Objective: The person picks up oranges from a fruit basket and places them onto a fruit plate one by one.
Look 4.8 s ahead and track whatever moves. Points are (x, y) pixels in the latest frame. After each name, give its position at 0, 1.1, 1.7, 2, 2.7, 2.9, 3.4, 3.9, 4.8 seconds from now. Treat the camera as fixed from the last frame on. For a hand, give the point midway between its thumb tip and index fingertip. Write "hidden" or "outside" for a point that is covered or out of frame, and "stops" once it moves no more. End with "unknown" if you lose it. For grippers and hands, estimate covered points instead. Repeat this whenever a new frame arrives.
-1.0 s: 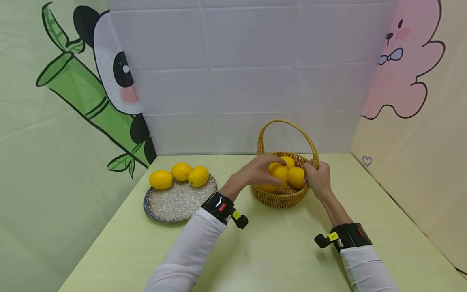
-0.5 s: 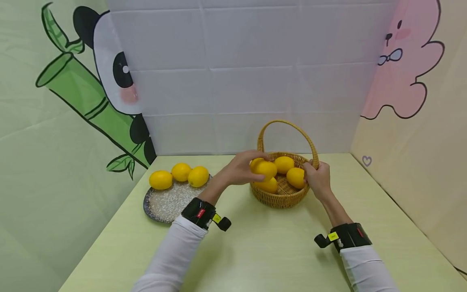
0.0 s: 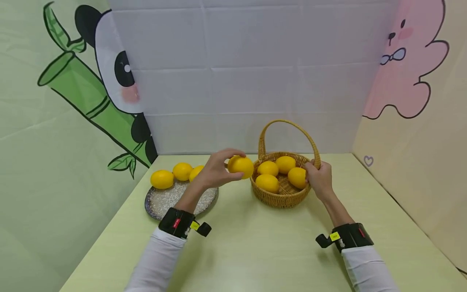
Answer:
yellow lemon-like orange: (241, 167) (203, 179) (205, 186) (204, 188) (204, 187) (203, 187) (204, 188) stops
left hand: (238, 166) (200, 176) (203, 183) (201, 185) (199, 187) (198, 187) (197, 188) (201, 180) (242, 165)

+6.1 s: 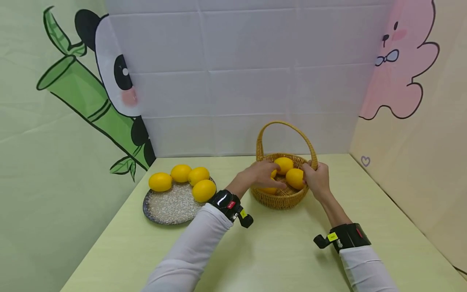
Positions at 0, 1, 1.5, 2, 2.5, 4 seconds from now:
yellow lemon-like orange: (267, 187) (267, 186) (267, 186) (276, 184) (277, 178) (272, 169)
left hand: (276, 178) (267, 189) (266, 189) (278, 186) (277, 178) (270, 167)
right hand: (298, 169) (298, 170) (297, 170) (308, 169) stops

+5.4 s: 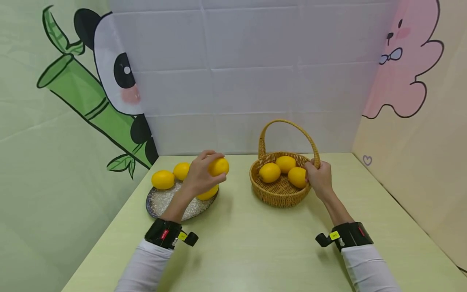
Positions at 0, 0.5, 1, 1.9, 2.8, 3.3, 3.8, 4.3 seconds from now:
yellow lemon-like orange: (218, 167) (187, 171) (166, 183) (156, 196) (155, 197) (152, 200) stops
left hand: (219, 165) (188, 169) (168, 181) (157, 194) (159, 183) (178, 175) (213, 175) (242, 175)

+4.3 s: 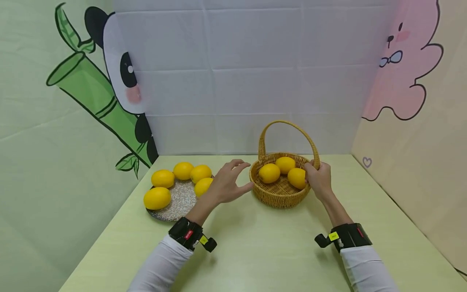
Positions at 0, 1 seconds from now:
left hand: (245, 174) (271, 164)

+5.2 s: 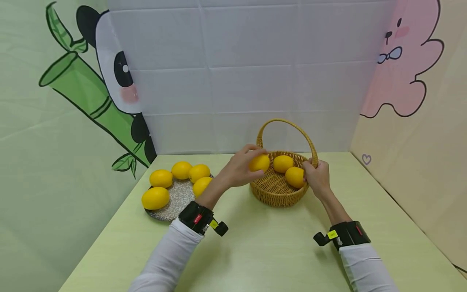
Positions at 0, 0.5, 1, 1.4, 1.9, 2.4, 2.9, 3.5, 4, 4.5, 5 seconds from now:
yellow lemon-like orange: (259, 164) (246, 167) (225, 170) (205, 173) (183, 183) (177, 192) (173, 200) (169, 205) (167, 206) stops
left hand: (259, 162) (245, 165) (226, 169) (206, 171) (184, 180) (179, 192) (177, 200) (174, 206) (174, 203) (186, 186) (215, 174)

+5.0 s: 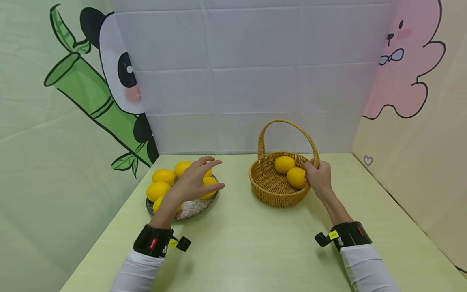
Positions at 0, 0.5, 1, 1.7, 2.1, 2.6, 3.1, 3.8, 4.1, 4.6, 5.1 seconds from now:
yellow lemon-like orange: (296, 178) (296, 178) (296, 178) (295, 177) (295, 177) (295, 178) (295, 179) (291, 174) (282, 168) (273, 164) (256, 163)
left hand: (217, 173) (253, 169) (274, 166) (294, 173) (296, 179) (295, 181) (294, 180) (287, 173) (278, 167) (270, 163) (254, 161)

